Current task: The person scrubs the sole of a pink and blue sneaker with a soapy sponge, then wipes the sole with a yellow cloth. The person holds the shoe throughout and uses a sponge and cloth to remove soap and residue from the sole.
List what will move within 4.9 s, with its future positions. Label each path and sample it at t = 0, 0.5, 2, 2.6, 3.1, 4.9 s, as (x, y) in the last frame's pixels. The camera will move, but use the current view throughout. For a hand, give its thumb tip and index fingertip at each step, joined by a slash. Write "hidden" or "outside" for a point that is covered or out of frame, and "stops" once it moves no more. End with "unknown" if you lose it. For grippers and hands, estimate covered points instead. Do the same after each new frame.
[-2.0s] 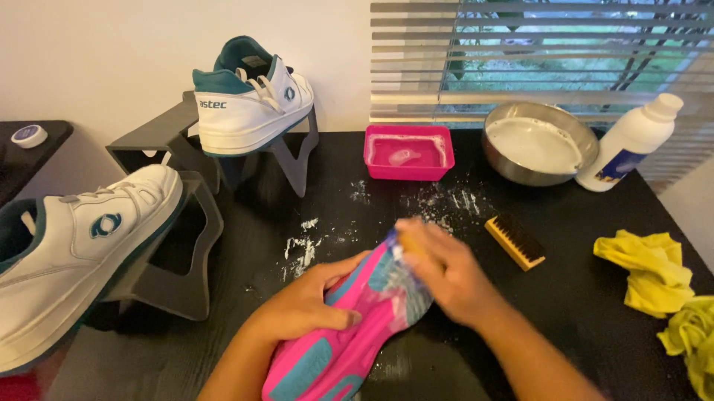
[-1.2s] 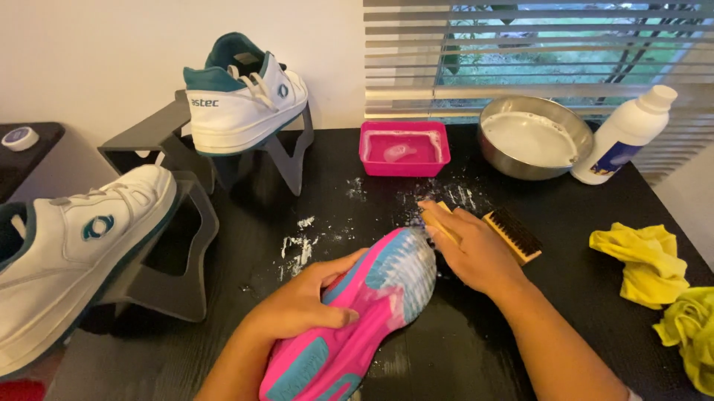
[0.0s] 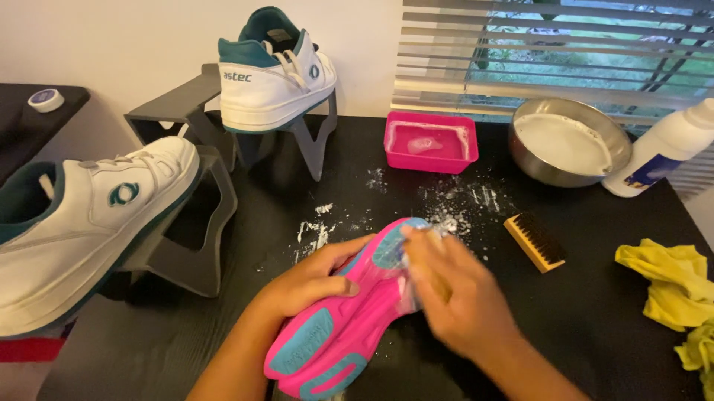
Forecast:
pink and blue sneaker: (351, 307) (352, 305) (366, 317) (367, 310) (368, 281) (396, 286)
wooden brush with blue bristles: (431, 262) (402, 280) (418, 240) (470, 227) (629, 277) (625, 341)
greenish-yellow cloth: (697, 354) (697, 354) (697, 354) (697, 354) (697, 354) (614, 286)
left hand: (356, 290)/(399, 241) (348, 291)/(390, 239) (361, 309)/(401, 250) (356, 301)/(393, 245) (345, 273)/(365, 216) (353, 309)/(365, 249)
right hand: (416, 271)/(407, 235) (387, 299)/(368, 261) (422, 256)/(406, 226) (460, 235)/(453, 192) (603, 284)/(639, 270) (693, 337)/(695, 279)

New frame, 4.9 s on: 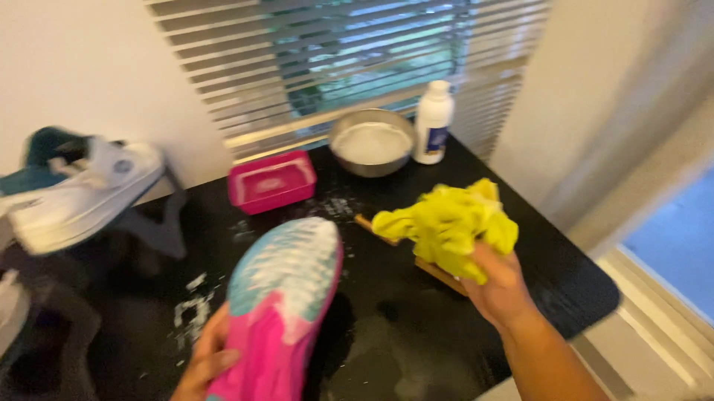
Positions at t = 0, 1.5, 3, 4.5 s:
pink and blue sneaker: (277, 317) (286, 339) (301, 337) (260, 319)
greenish-yellow cloth: (452, 228) (344, 243) (325, 272) (320, 276)
left hand: (234, 360)/(240, 299) (264, 363)/(283, 281) (285, 360)/(290, 282) (225, 313)/(228, 264)
right hand: (463, 247)/(460, 205) (328, 252)/(323, 225) (299, 280)/(294, 263) (287, 297)/(288, 251)

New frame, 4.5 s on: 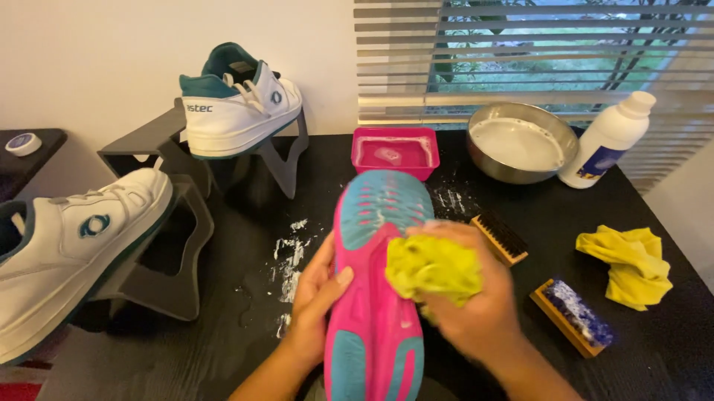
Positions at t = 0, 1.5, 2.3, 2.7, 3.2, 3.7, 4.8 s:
pink and blue sneaker: (374, 290) (391, 331) (380, 292) (396, 335) (339, 238) (368, 275) (360, 278)
greenish-yellow cloth: (434, 268) (424, 270) (414, 314) (431, 253) (490, 259) (518, 245) (427, 194)
left hand: (348, 271)/(355, 223) (388, 317)/(387, 249) (362, 293)/(361, 232) (387, 328)/(393, 256) (318, 272)/(315, 238) (339, 296)/(331, 236) (347, 287)/(337, 232)
right hand: (414, 282)/(428, 234) (411, 312)/(407, 273) (413, 358)/(394, 316) (438, 276)/(436, 233) (517, 216)/(489, 200) (529, 213)/(521, 177) (421, 227)/(445, 174)

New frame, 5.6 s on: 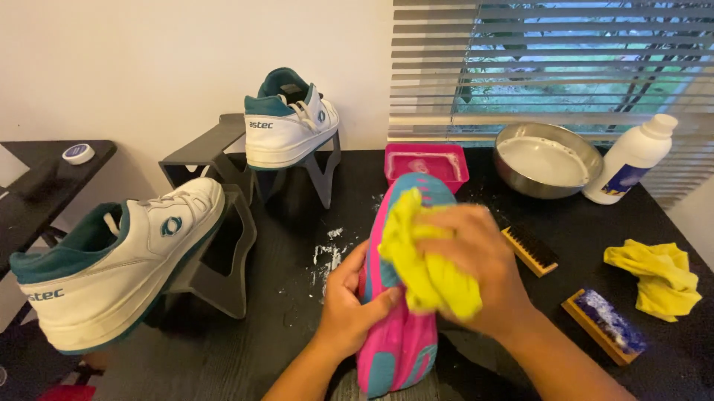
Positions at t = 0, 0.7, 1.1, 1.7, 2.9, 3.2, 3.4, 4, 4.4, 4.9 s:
pink and blue sneaker: (399, 292) (399, 299) (399, 270) (405, 299) (386, 287) (378, 272) (394, 287) (392, 293) (388, 291) (400, 277)
greenish-yellow cloth: (424, 258) (411, 216) (499, 266) (424, 211) (394, 215) (447, 224) (412, 192) (402, 256) (393, 226) (481, 197)
left hand: (401, 290)/(390, 239) (403, 293)/(394, 242) (390, 282)/(375, 231) (420, 320)/(391, 242) (400, 288)/(368, 226) (402, 294)/(369, 226) (401, 292)/(369, 226) (402, 293)/(358, 223) (397, 289)/(378, 237) (401, 297)/(374, 229)
right hand: (415, 298)/(415, 249) (403, 256)/(408, 228) (517, 220)/(519, 208) (405, 219)/(444, 169) (405, 255)/(404, 217) (459, 189)/(484, 134) (424, 197)/(435, 142) (407, 258)/(410, 224) (406, 255)/(399, 217) (469, 186)/(479, 135)

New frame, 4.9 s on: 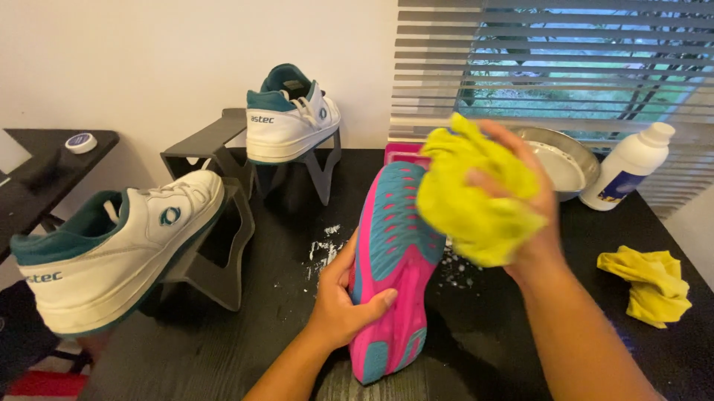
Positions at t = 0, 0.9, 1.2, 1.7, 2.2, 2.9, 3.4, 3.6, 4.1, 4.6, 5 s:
pink and blue sneaker: (395, 271) (389, 277) (389, 283) (396, 278) (387, 265) (391, 282) (400, 279) (389, 283) (395, 274) (410, 276) (410, 257)
greenish-yellow cloth: (477, 195) (418, 200) (423, 246) (527, 247) (393, 292) (410, 227) (440, 199) (397, 251) (435, 224) (480, 190) (392, 310)
left hand: (395, 290)/(371, 223) (395, 298)/(382, 237) (395, 295)/(376, 230) (382, 296)/(382, 249) (378, 289)/(366, 250) (400, 298)/(376, 233) (402, 299)/(370, 229) (401, 299)/(378, 235) (399, 298)/(371, 230) (407, 313)/(383, 233) (407, 323)/(394, 263)
right hand: (466, 183)/(478, 134) (428, 218)/(419, 171) (410, 281)/(410, 241) (532, 234)/(525, 184) (404, 303)/(392, 262) (405, 258)/(407, 215) (431, 217)/(442, 187) (396, 273)/(398, 246) (427, 250)/(437, 222) (468, 198)/(483, 174) (393, 315)/(393, 274)

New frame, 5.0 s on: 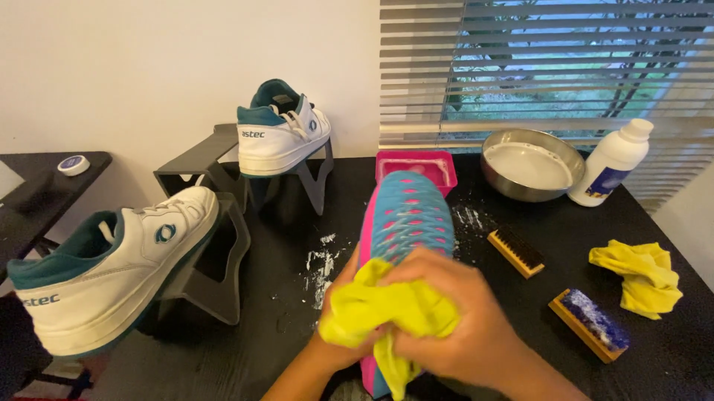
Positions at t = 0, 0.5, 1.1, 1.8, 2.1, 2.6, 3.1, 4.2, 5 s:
pink and blue sneaker: (404, 262) (404, 254) (402, 258) (384, 275) (377, 269) (386, 269) (387, 294) (391, 275) (394, 266)
greenish-yellow cloth: (385, 314) (378, 291) (373, 277) outside outside stops
yellow cloth: (639, 275) (639, 275) (639, 275) (639, 275) (639, 275) (622, 223) (384, 217) (545, 257) (626, 263)
left hand: (404, 328)/(388, 268) (384, 297)/(380, 269) (392, 310)/(379, 262) (386, 317)/(360, 253) (380, 315)/(354, 253) (386, 310)/(360, 250) (396, 304)/(367, 235) (391, 302)/(353, 232) (402, 313)/(346, 245)
right hand: (389, 319)/(386, 279) (386, 327)/(381, 281) (382, 318)/(376, 270) (710, 332)/outside (668, 295)/outside (630, 244)/(636, 207) (402, 252)/(382, 202) (569, 253)/(560, 219) (452, 308)/(451, 239)

